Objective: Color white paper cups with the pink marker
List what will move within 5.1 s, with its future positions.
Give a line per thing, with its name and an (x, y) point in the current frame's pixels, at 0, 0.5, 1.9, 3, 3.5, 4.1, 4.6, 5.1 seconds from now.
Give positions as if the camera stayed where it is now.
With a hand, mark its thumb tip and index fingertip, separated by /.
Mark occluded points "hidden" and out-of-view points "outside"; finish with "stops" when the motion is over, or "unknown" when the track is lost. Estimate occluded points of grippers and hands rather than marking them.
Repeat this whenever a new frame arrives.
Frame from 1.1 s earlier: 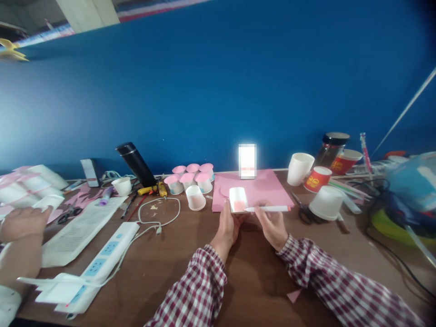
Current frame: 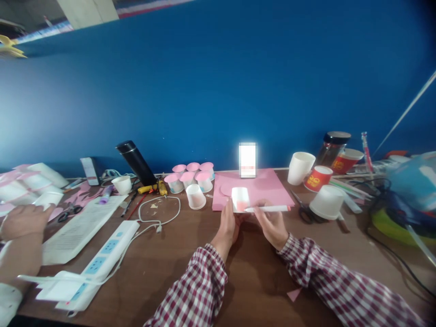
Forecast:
pink marker with white barrel: (268, 209) (269, 209) (273, 208) (270, 209) (267, 208) (276, 203) (271, 209) (267, 210)
right hand: (254, 206)/(254, 209) (255, 205)/(254, 209) (261, 202)/(259, 202) (257, 205)/(255, 200) (255, 207)/(254, 201) (264, 197)/(262, 197) (258, 204)/(257, 203) (254, 206)/(253, 206)

